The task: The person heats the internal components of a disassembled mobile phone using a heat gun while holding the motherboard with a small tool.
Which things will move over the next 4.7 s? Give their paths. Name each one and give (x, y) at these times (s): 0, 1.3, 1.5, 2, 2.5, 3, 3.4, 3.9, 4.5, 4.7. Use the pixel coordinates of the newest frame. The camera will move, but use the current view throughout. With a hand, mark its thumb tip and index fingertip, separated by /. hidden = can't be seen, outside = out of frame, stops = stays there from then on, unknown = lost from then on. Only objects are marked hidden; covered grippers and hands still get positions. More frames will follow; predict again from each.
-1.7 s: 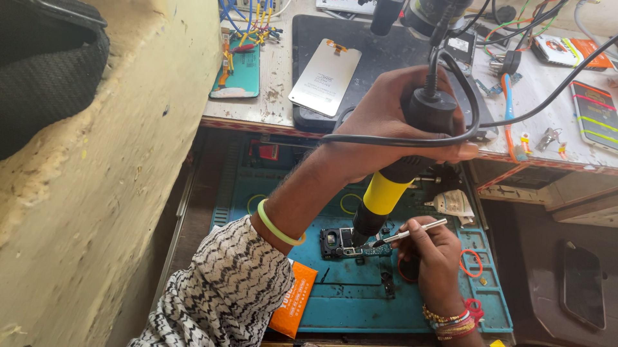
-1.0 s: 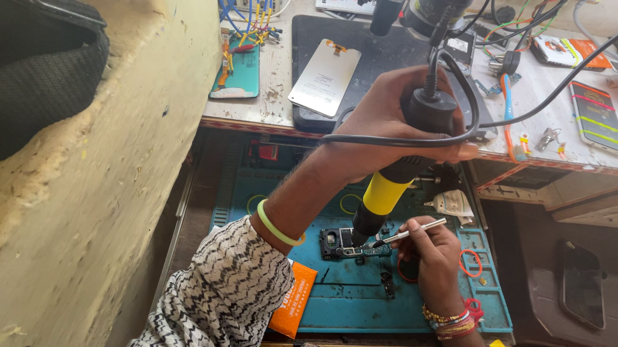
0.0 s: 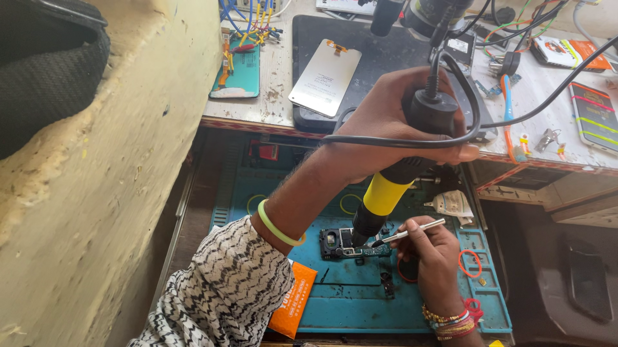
left hand: (466, 160)/(460, 114) (467, 162)/(460, 116) (468, 161)/(457, 116) (468, 162)/(460, 119) (468, 161)/(460, 121) (477, 166)/(459, 130) (479, 169)/(465, 128) (478, 167)/(459, 133) (477, 168)/(462, 130) (475, 170)/(463, 128)

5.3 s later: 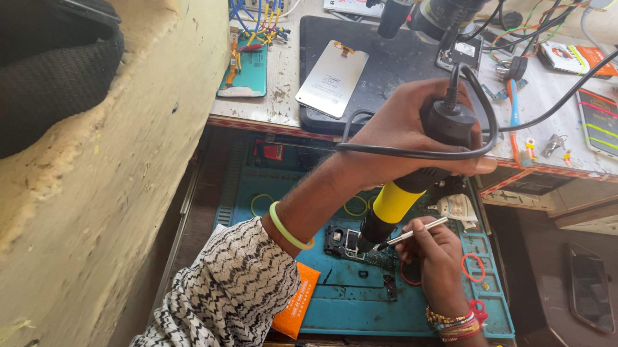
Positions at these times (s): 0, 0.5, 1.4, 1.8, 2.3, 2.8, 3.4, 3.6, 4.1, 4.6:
left hand: (489, 172)/(476, 131) (484, 172)/(469, 134) (481, 151)/(460, 121) (481, 151)/(460, 121) (475, 153)/(458, 127) (475, 155)/(459, 125) (477, 159)/(455, 132) (479, 158)/(456, 132) (481, 158)/(457, 131) (474, 160)/(457, 128)

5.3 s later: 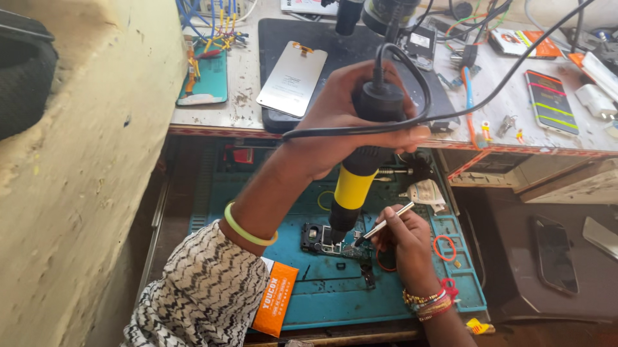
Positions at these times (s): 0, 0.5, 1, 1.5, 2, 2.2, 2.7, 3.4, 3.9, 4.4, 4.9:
left hand: (417, 140)/(403, 105) (430, 143)/(415, 106) (436, 151)/(421, 116) (438, 149)/(419, 119) (433, 148)/(418, 115) (433, 144)/(417, 114) (427, 138)/(412, 103) (429, 138)/(414, 102) (432, 137)/(414, 108) stops

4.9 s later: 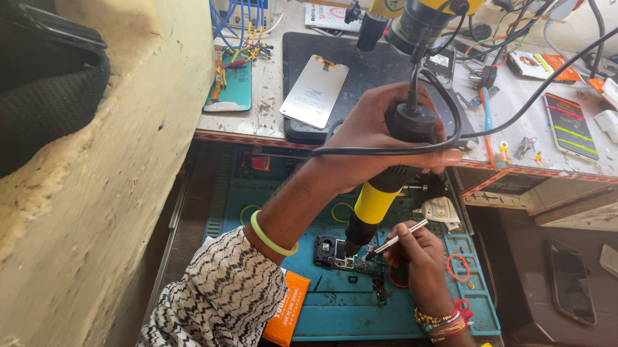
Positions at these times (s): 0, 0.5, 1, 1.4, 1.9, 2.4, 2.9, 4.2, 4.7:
left hand: (450, 162)/(433, 131) (452, 177)/(438, 139) (457, 178)/(441, 143) (455, 176)/(441, 144) (455, 180)/(444, 141) (447, 177)/(438, 137) stops

